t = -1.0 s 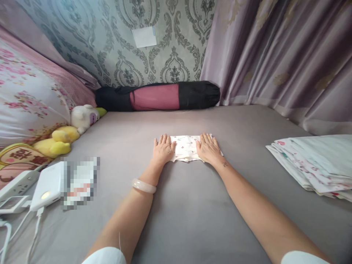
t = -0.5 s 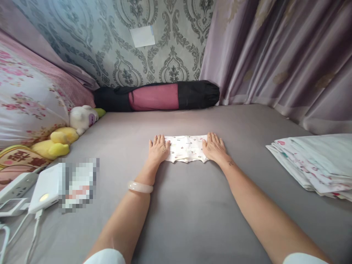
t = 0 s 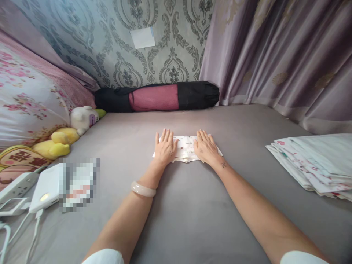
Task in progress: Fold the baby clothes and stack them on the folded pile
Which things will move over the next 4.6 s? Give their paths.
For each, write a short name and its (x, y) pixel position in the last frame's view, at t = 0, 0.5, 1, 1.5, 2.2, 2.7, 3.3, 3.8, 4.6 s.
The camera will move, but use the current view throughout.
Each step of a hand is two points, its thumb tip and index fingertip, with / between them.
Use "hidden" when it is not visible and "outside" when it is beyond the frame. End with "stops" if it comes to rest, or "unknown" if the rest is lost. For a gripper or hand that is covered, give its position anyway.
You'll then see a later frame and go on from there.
left hand: (176, 141)/(172, 132) (184, 145)/(181, 139) (152, 130)/(161, 133) (147, 131)/(157, 133) (144, 132)/(155, 133) (144, 131)/(154, 133) (142, 131)/(153, 133) (142, 131)/(153, 133) (151, 130)/(160, 133)
right hand: (196, 141)/(198, 133) (193, 143)/(195, 136) (184, 146)/(187, 138) (175, 142)/(180, 137) (170, 144)/(175, 137) (166, 143)/(170, 141) (159, 144)/(163, 136) (159, 144)/(162, 137) (172, 142)/(173, 135)

